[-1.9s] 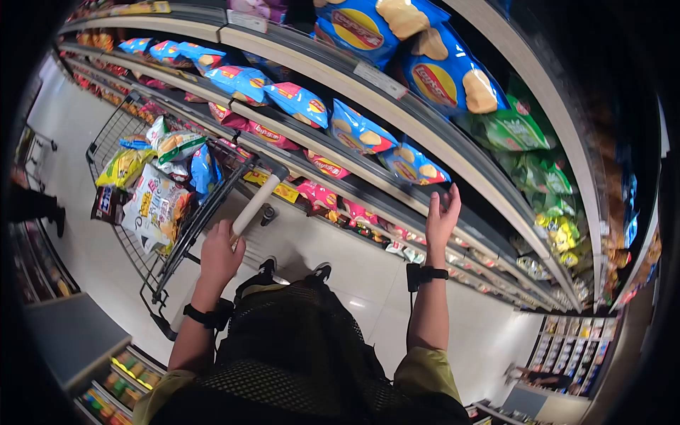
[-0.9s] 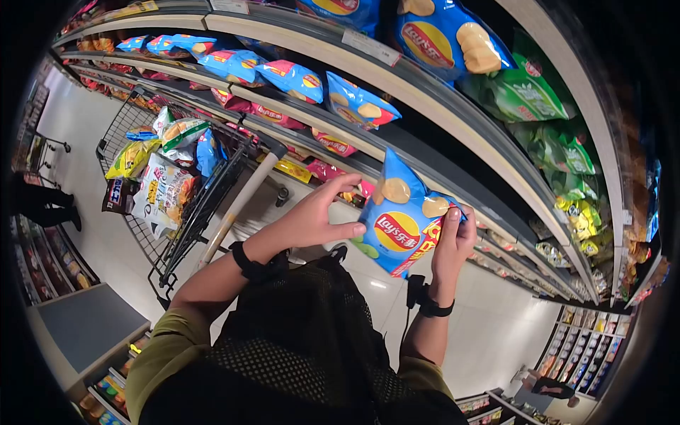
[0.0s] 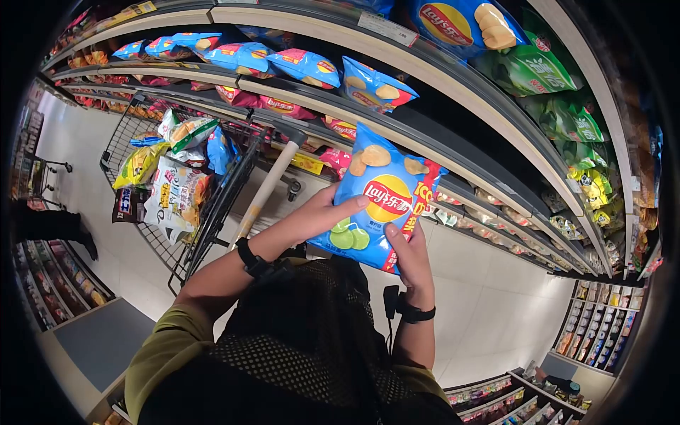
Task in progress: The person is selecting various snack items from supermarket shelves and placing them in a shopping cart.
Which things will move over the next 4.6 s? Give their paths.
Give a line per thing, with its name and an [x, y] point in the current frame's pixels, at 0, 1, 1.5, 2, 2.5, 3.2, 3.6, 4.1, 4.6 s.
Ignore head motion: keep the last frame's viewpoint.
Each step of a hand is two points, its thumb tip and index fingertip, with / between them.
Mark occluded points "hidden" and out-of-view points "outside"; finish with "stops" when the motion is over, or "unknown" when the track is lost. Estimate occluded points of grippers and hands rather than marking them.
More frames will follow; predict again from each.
blue Lay's lime chip bag: [380, 202] [381, 214] [383, 218] [362, 220] [330, 211] [353, 230] [171, 148] [178, 155] [169, 156]
left hand: [366, 198]/[369, 189] [360, 209]/[356, 199] [360, 205]/[358, 205] [348, 180]/[366, 188] [321, 175]/[363, 202] [330, 251]/[332, 223] [162, 172]/[159, 162] [176, 171]/[162, 166] [240, 222]/[225, 208]
right hand: [387, 223]/[391, 202] [391, 230]/[393, 215] [398, 230]/[394, 219] [381, 254]/[393, 214] [375, 250]/[373, 231] [367, 255]/[377, 229] [357, 250]/[356, 232] [360, 250]/[358, 237] [355, 259]/[356, 245]

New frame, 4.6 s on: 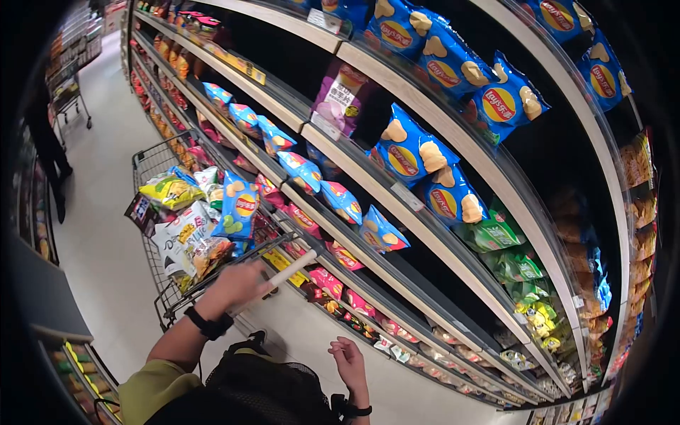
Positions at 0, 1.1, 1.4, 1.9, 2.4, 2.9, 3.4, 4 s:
blue Lay's lime chip bag: [239, 207] [247, 260] [239, 270] [226, 256] [214, 218] [213, 211] [215, 209] [210, 206]
wire shopping cart with snacks: [204, 228] [207, 279] [198, 288] [190, 271] [179, 241] [176, 228] stops
left hand: [268, 282]/[258, 268] [222, 363]/[214, 361] [209, 379]/[201, 378] [203, 372]/[195, 369] [213, 323]/[206, 315] [213, 296]/[203, 294] [209, 289]/[201, 287] [208, 291]/[201, 287]
right hand: [334, 345]/[336, 336] [340, 378]/[348, 361] [297, 361]/[292, 343] [270, 341]/[263, 320] [252, 297]/[252, 277] [242, 283]/[241, 262] stops

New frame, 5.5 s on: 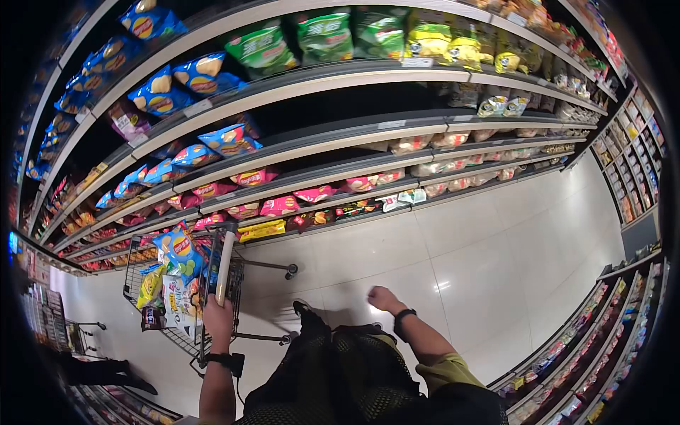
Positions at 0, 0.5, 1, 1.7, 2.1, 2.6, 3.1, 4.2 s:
blue Lay's lime chip bag: [178, 253] [203, 249] [238, 237] [271, 248] [299, 272] [349, 298] [424, 317] [563, 268]
wire shopping cart with snacks: [181, 289] [205, 298] [235, 292] [258, 298] [284, 323] [330, 348] [401, 364] [553, 309]
left hand: [225, 297]/[218, 299] [267, 271]/[255, 276] [334, 265]/[326, 260] [349, 352]/[350, 348] [360, 370]/[348, 364] [390, 374]/[379, 383] [463, 366]/[456, 374] [575, 300]/[568, 305]
right hand: [367, 296]/[369, 294] [402, 312]/[403, 318] [386, 320]/[385, 320] [348, 349]/[351, 336] [388, 380]/[385, 367] [468, 389]/[467, 380] [504, 379]/[502, 372] [572, 318]/[569, 313]

